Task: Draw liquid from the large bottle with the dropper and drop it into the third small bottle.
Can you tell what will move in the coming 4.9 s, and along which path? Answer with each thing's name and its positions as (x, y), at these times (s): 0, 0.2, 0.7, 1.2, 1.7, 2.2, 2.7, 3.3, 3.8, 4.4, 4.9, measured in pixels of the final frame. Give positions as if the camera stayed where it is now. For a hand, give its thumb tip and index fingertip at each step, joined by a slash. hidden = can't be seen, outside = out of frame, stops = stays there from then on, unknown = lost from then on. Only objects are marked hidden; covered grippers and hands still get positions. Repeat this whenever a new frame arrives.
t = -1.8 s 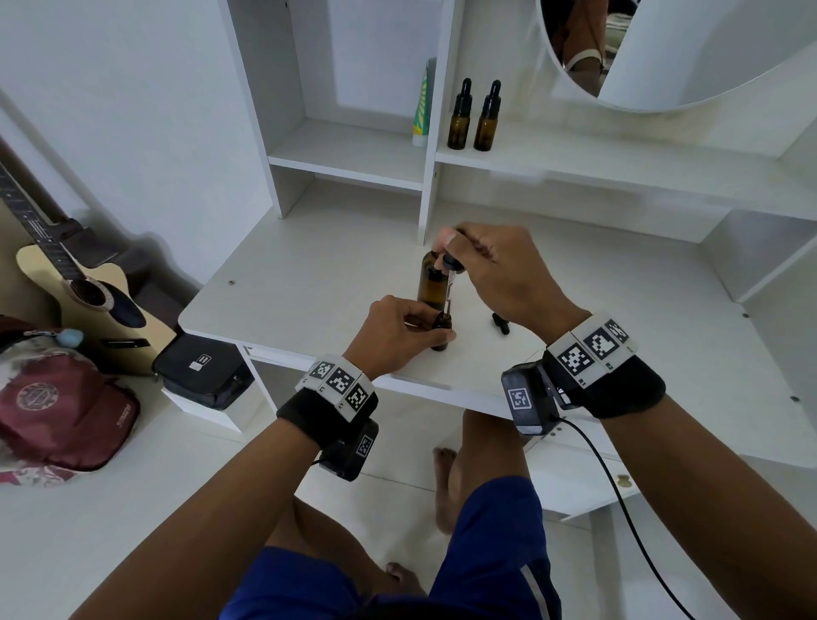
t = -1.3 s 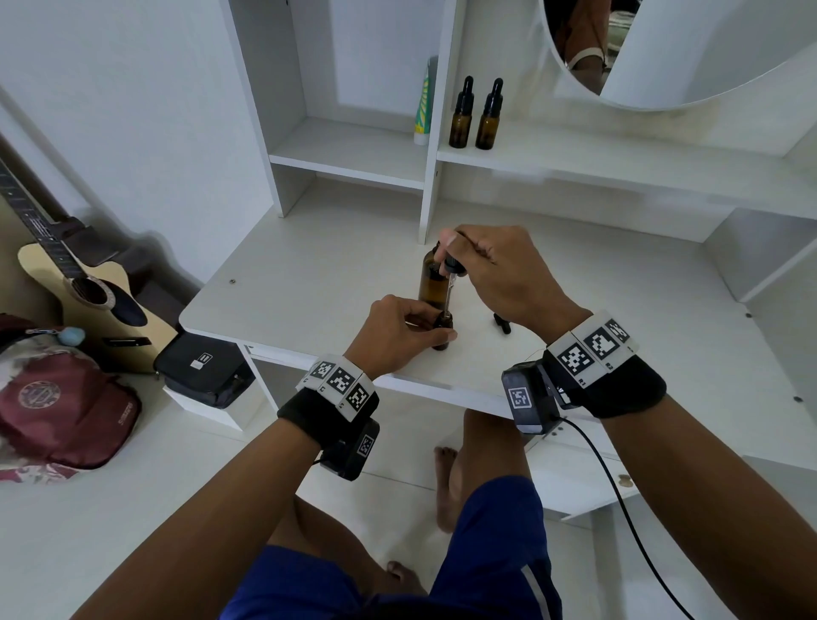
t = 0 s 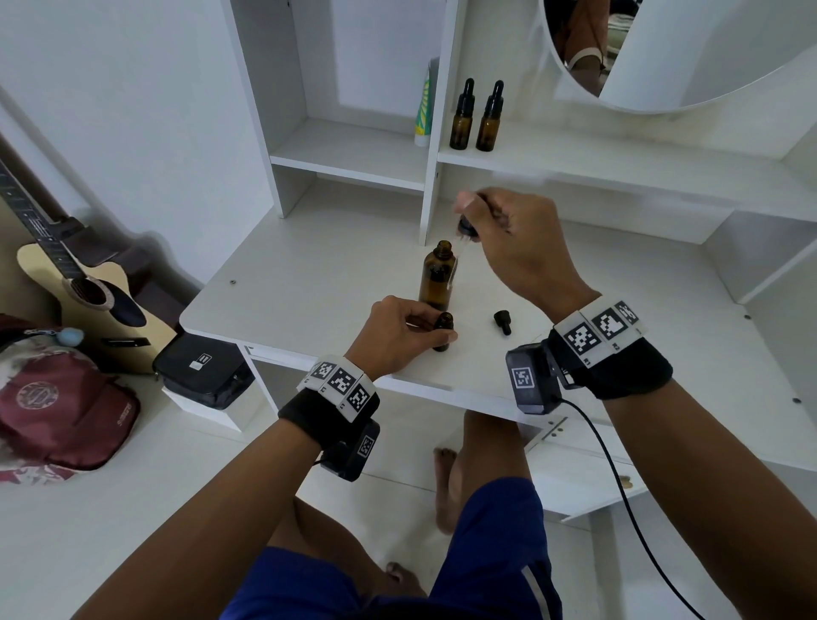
large black dropper cap with glass pipette: (468, 228) (476, 196) (472, 187) (443, 246) (443, 246) (443, 246) (443, 245) (443, 245) (443, 246) (443, 246) (445, 240)
right hand: (467, 190)/(460, 219) (483, 159)/(468, 181) (480, 154)/(465, 175) (437, 221)/(434, 242) (441, 219)/(435, 239) (441, 215)/(436, 235) stops

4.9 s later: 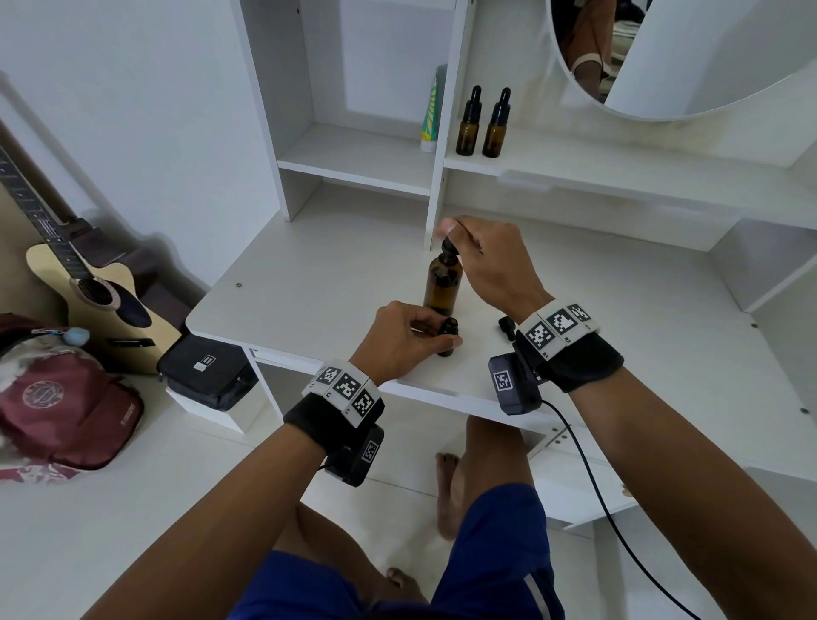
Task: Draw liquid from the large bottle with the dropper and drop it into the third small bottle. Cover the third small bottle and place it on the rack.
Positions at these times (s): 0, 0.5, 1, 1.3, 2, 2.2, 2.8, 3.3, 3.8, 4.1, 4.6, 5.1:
large black dropper cap with glass pipette: (451, 245) (455, 233) (484, 219) (469, 262) (459, 274) (459, 275) (459, 276) (461, 274) (484, 208) (479, 189) (448, 254) (451, 249)
small black dropper cap: (506, 325) (506, 325) (506, 325) (506, 325) (506, 325) (506, 325) (506, 325) (506, 325) (506, 325) (506, 325) (506, 325) (514, 340)
right hand: (451, 219)/(442, 238) (457, 206)/(448, 225) (494, 181)/(474, 203) (470, 226)/(457, 244) (454, 240)/(448, 270) (455, 242)/(447, 268) (454, 242)/(447, 266) (458, 242)/(452, 267) (494, 167)/(476, 192) (485, 150)/(473, 175) (443, 231)/(441, 243) (500, 325)/(499, 307)

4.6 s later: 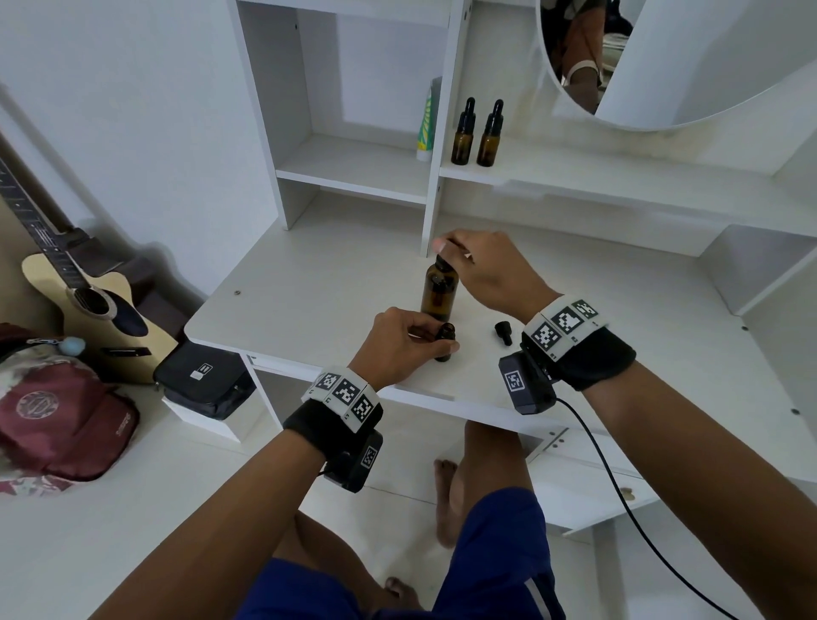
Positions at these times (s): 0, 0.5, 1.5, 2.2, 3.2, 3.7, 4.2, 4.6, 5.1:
small black dropper cap: (504, 332) (508, 339) (486, 336) (479, 326) (454, 322) stops
right hand: (440, 238)/(437, 249) (496, 330)/(495, 312) (472, 327)/(461, 317) (468, 322)/(457, 315) (439, 325)/(465, 323) (435, 318)/(469, 324) (439, 324)/(467, 323) (443, 325)/(462, 316) (443, 326)/(458, 325)

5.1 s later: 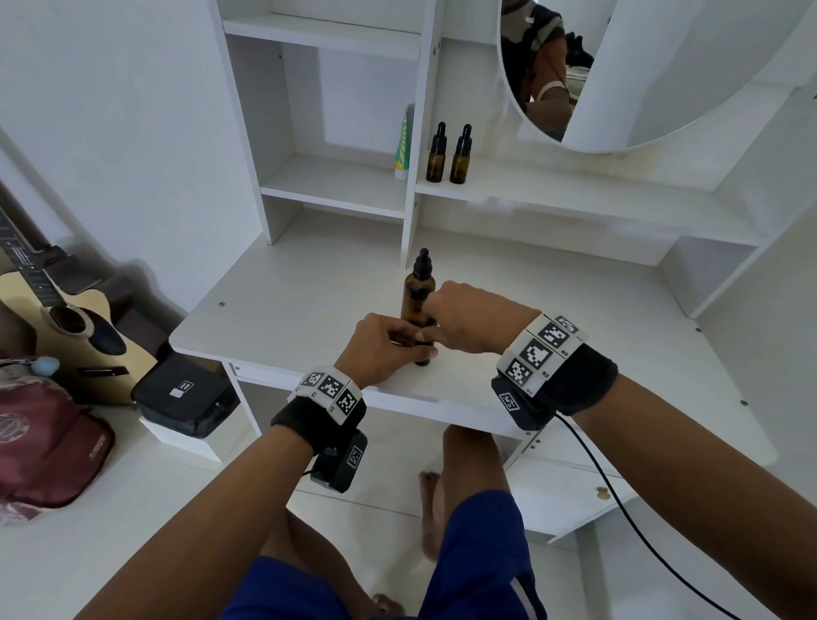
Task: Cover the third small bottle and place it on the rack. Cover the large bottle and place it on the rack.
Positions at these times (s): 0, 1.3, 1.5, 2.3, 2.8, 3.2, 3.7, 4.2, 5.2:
small amber glass bottle: (423, 350) (424, 350) (425, 350) (485, 173) stops
small black dropper cap: (429, 323) (429, 329) (432, 328) (496, 146) stops
left hand: (433, 351)/(426, 342) (423, 362)/(422, 340) (393, 336)/(391, 310) (392, 333)/(380, 301) (393, 335)/(381, 301) (393, 335)/(381, 300) (427, 320)/(414, 282) (431, 301)/(420, 284) (427, 304)/(421, 286)
right hand: (421, 329)/(436, 329) (414, 327)/(436, 327) (412, 347)/(431, 331) (477, 169)/(490, 171) (476, 182)/(499, 158) (471, 178)/(507, 155) (481, 213)/(502, 178) (425, 265)/(406, 251) (407, 277)/(417, 248)

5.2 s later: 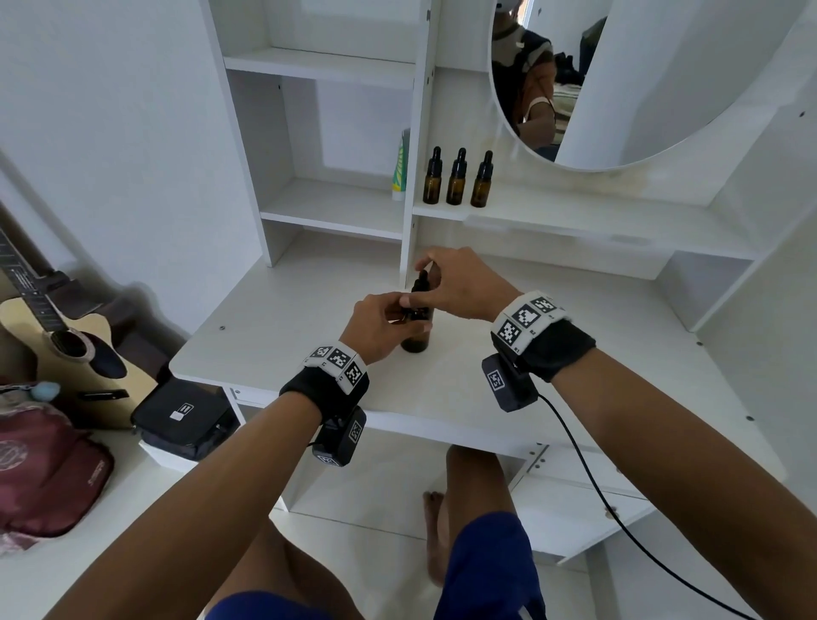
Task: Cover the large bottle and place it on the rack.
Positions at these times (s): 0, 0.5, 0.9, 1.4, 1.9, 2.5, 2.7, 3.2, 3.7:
large amber glass bottle: (416, 326) (416, 325) (416, 325) (416, 325) (416, 326) (416, 327) (417, 327) (416, 324) (424, 286)
large black dropper cap with glass pipette: (421, 285) (420, 286) (421, 286) (421, 285) (421, 286) (421, 285) (421, 285) (421, 287) (429, 253)
left hand: (427, 324)/(420, 306) (427, 325)/(420, 304) (428, 325)/(420, 302) (428, 324)/(419, 302) (428, 324)/(416, 306) (428, 327)/(420, 304) (430, 327)/(421, 305) (377, 350)/(363, 314) (377, 352)/(363, 316)
right hand: (406, 299)/(415, 270) (416, 301)/(408, 269) (423, 296)/(409, 271) (416, 289)/(415, 277) (424, 293)/(410, 274) (412, 296)/(417, 277) (414, 297)/(418, 276) (409, 339)/(417, 303) (417, 294)/(429, 272)

